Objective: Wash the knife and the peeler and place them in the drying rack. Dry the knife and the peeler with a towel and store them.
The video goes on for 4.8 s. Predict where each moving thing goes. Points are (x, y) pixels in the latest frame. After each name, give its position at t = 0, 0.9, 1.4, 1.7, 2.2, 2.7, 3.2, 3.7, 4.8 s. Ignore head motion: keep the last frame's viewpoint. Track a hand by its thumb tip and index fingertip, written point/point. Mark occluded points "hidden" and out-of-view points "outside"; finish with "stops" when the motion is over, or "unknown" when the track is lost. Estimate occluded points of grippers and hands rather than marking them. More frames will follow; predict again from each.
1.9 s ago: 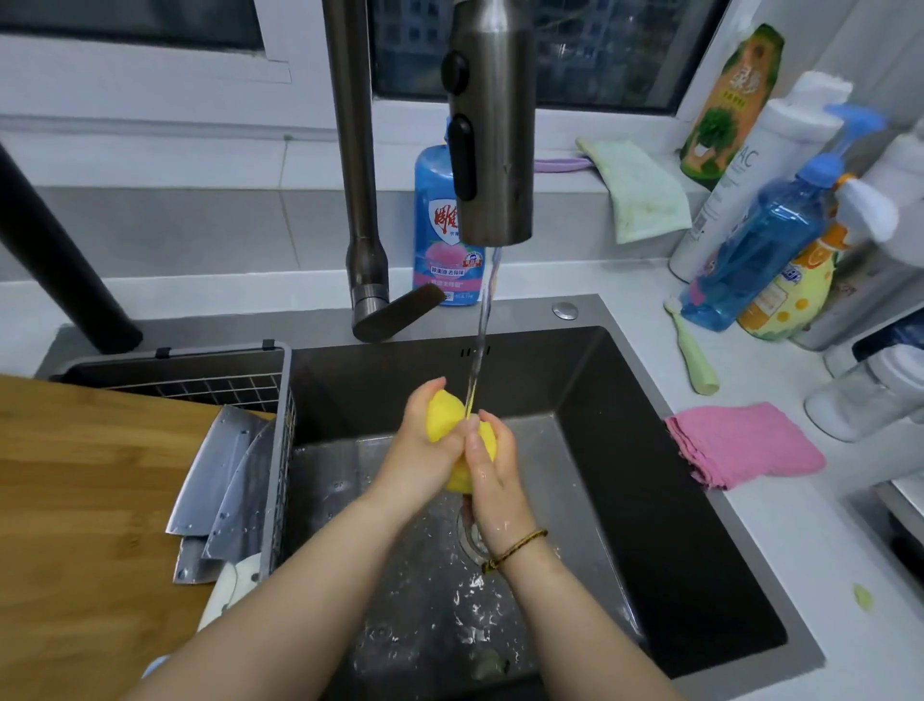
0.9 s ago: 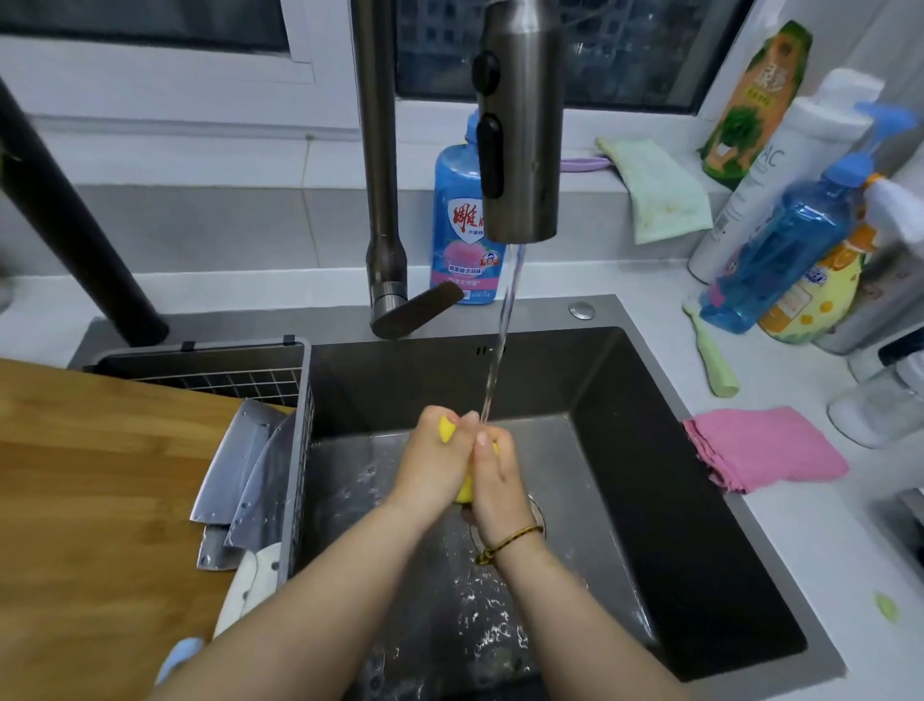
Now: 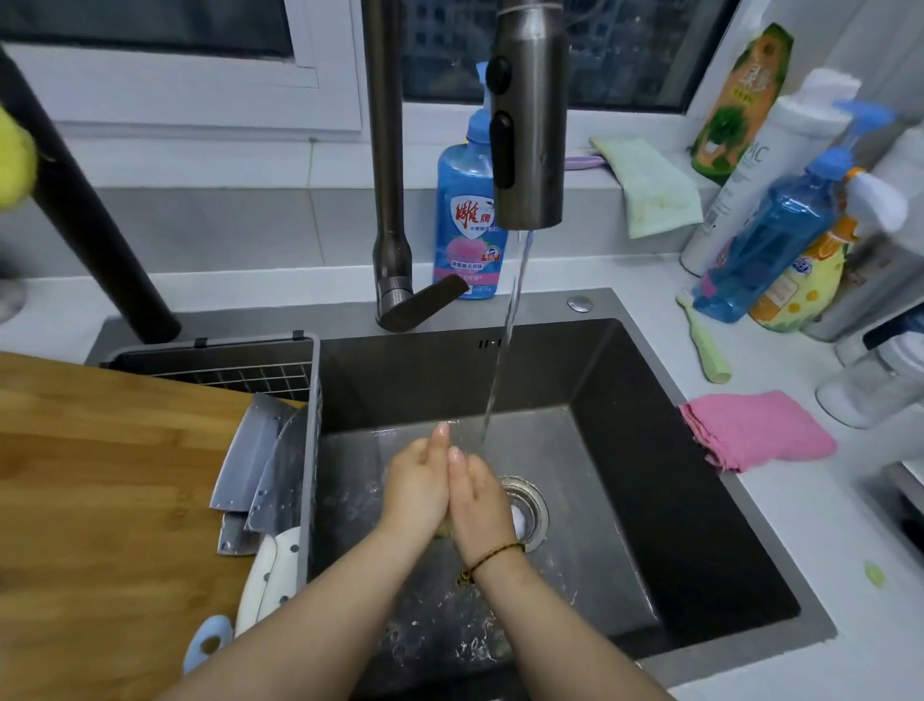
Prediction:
yellow sponge: (443, 517) (560, 434) (546, 300) (532, 293) stops
yellow towel: (12, 159) (12, 159) (12, 159) (12, 159) (12, 159) (12, 159) (12, 159) (12, 159) (13, 116)
left hand: (438, 415)/(451, 459) (390, 418)/(384, 385) (360, 410)/(335, 366) (358, 412)/(340, 370) (358, 410)/(337, 367) (337, 441)/(316, 389) (331, 437)/(307, 385) (330, 438)/(304, 384) outside
right hand: (450, 441)/(435, 469) (586, 413)/(573, 423) (553, 302)/(559, 294) (542, 290)/(560, 285) (506, 359)/(502, 344) (439, 416)/(433, 377) (393, 365)/(429, 293) (407, 369)/(417, 308) outside

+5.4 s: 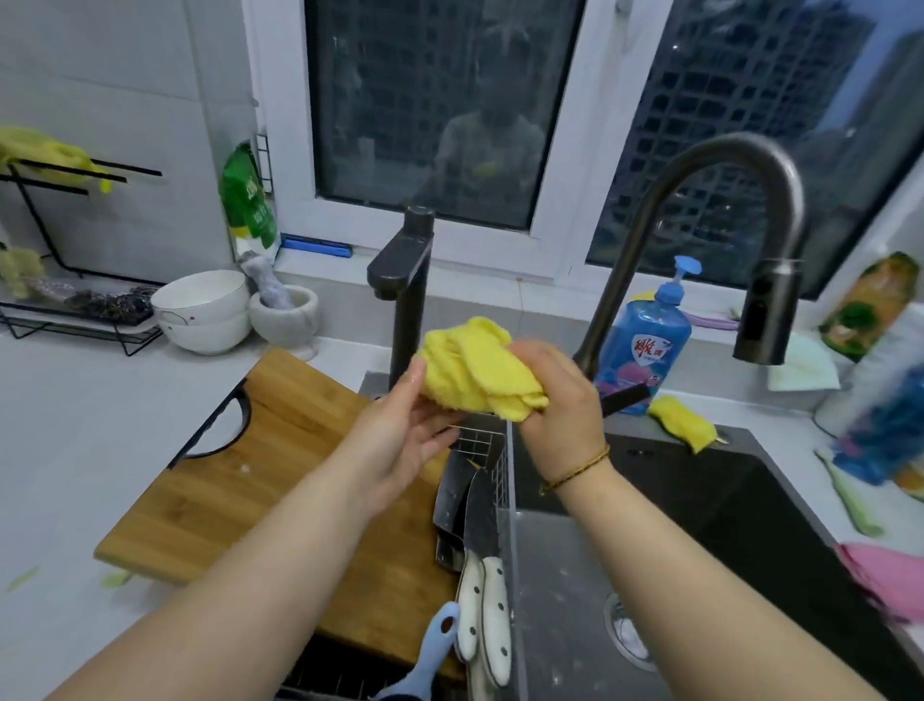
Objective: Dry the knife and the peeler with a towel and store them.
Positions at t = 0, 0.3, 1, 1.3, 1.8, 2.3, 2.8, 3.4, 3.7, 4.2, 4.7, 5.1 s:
yellow towel: (479, 370) (499, 449) (546, 539) (558, 524) (534, 535) (528, 546) (536, 546) (554, 521) (500, 480) (533, 453) (526, 475) (481, 488)
white-handled pointed chef's knife: (458, 532) (458, 532) (458, 532) (458, 532) (458, 532) (463, 531) (452, 507) (424, 479) (465, 494) (484, 497) (492, 498) (496, 493)
left hand: (428, 360)/(458, 368) (503, 419)/(514, 404) (557, 492)/(551, 466) (457, 532)/(445, 517) (519, 642)/(476, 598) (470, 600)/(453, 562) (460, 532)/(441, 519) (428, 505)/(406, 480) (465, 521)/(449, 489) (476, 517)/(460, 491) (491, 517)/(476, 490) (495, 533)/(475, 510)
right hand: (499, 378)/(496, 350) (527, 519)/(528, 449) (577, 508)/(572, 497) (587, 499)/(577, 491) (557, 501)/(549, 495) (551, 515)/(542, 509) (559, 513)/(560, 513) (577, 493)/(577, 489) (525, 490)/(530, 461) (554, 460)/(548, 439) (545, 475)/(543, 450) (512, 505)/(510, 469)

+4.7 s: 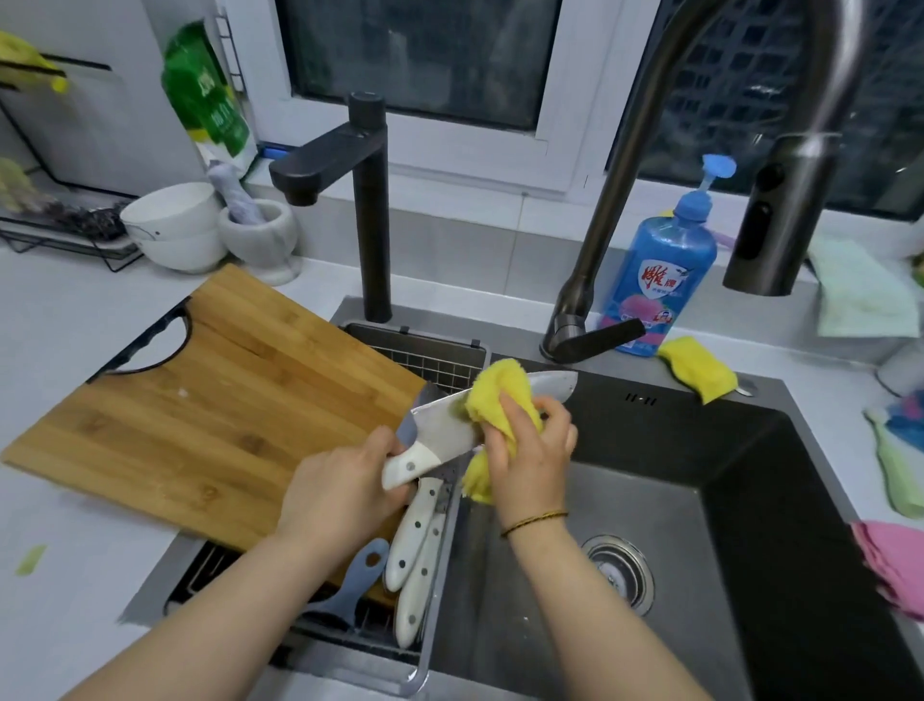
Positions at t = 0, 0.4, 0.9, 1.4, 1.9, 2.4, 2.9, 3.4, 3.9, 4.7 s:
yellow towel: (498, 412) (445, 420) (548, 405) (430, 413) (482, 387) (460, 413) (447, 430) (427, 445) (404, 424) outside
white-handled pointed chef's knife: (440, 434) (449, 428) (418, 421) (406, 432) (405, 450) (410, 445) (411, 435) (404, 436) (365, 441) outside
left hand: (416, 454)/(404, 425) (424, 471)/(403, 446) (398, 448)/(405, 451) (405, 457)/(402, 483) (402, 471)/(406, 501) (412, 456)/(413, 491) (407, 428)/(413, 482) (403, 423)/(403, 474) (362, 439)/(355, 484) outside
right hand: (482, 414)/(488, 386) (431, 444)/(436, 405) (560, 387)/(569, 365) (410, 462)/(428, 396) (492, 394)/(482, 351) (480, 440)/(457, 402) (463, 454)/(441, 414) (440, 460)/(429, 420) (402, 422)/(390, 365) outside

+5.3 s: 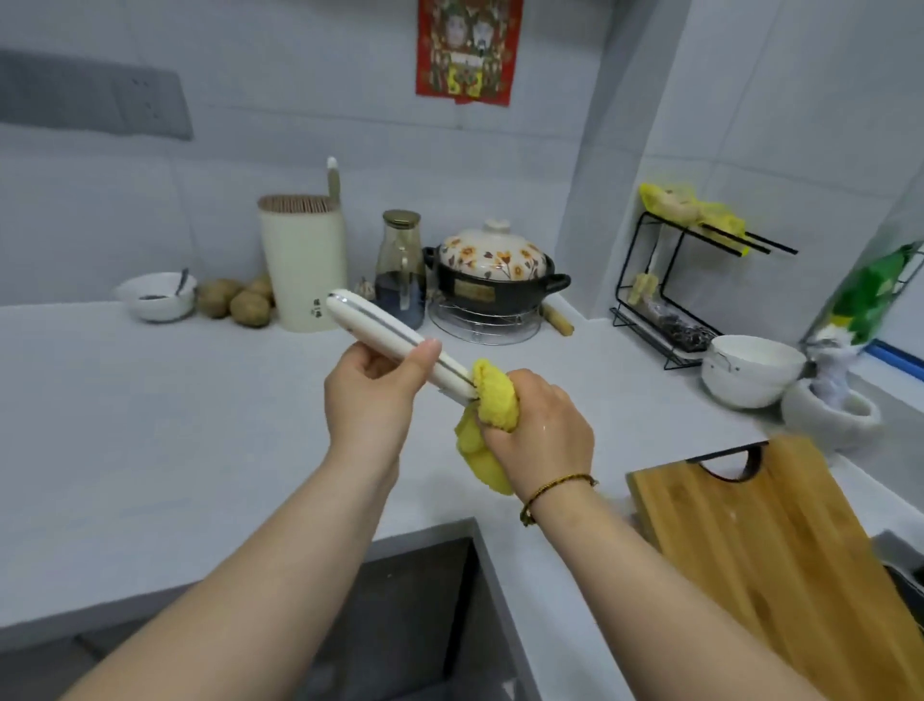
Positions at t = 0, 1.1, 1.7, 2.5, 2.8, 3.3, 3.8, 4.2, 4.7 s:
yellow towel: (488, 422) (315, 277) (335, 276) (373, 294) (369, 294) (384, 307) (389, 310) (388, 316) (395, 315)
white-handled pointed chef's knife: (469, 393) (295, 295) (314, 288) (245, 59) (272, 76) (282, 81) (282, 89) (296, 148) (308, 186)
left hand: (432, 334)/(415, 335) (280, 233)/(299, 238) (323, 246)/(320, 223) (221, 0)/outside (258, 24)/outside (272, 32)/(253, 1) (273, 40)/(254, 10) (293, 120)/(286, 110) (306, 167)/(298, 155)
right hand: (482, 397)/(494, 381) (314, 289)/(295, 250) (336, 286)/(320, 248) (376, 290)/(365, 269) (369, 289)/(361, 270) (387, 304)/(378, 281) (388, 307)/(383, 287) (391, 315)/(384, 290) (395, 314)/(390, 292)

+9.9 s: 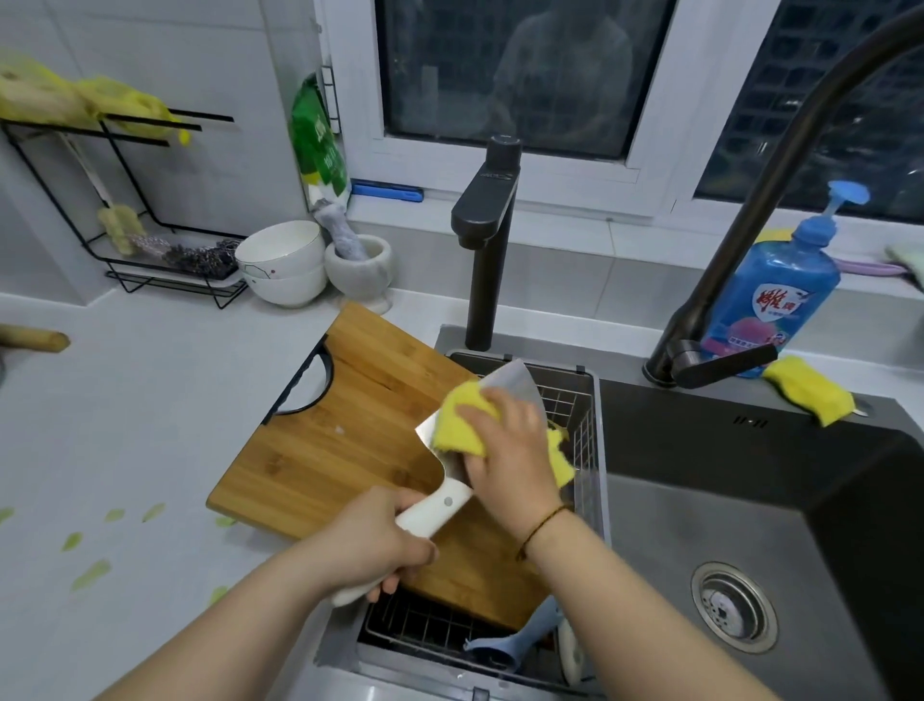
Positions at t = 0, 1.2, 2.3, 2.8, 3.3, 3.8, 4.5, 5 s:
yellow towel: (476, 426) (479, 453) (524, 418) (526, 428) (497, 464) (530, 464) (458, 445) (483, 431)
white-handled cleaver: (459, 473) (453, 439) (441, 435) (448, 430) (461, 442) (465, 435) (443, 433) (454, 432)
left hand: (436, 548)/(445, 510) (454, 488)/(434, 472) (409, 486)/(449, 476) (442, 494)/(450, 482) (453, 502)/(447, 443) (430, 468)/(446, 490) (395, 427)/(421, 477) (401, 429)/(425, 480)
right hand: (467, 444)/(451, 408) (465, 428)/(465, 407) (518, 385)/(516, 361) (511, 398)/(503, 397) (480, 416)/(488, 415) (524, 407)/(525, 413) (462, 473)/(439, 415) (491, 450)/(464, 404)

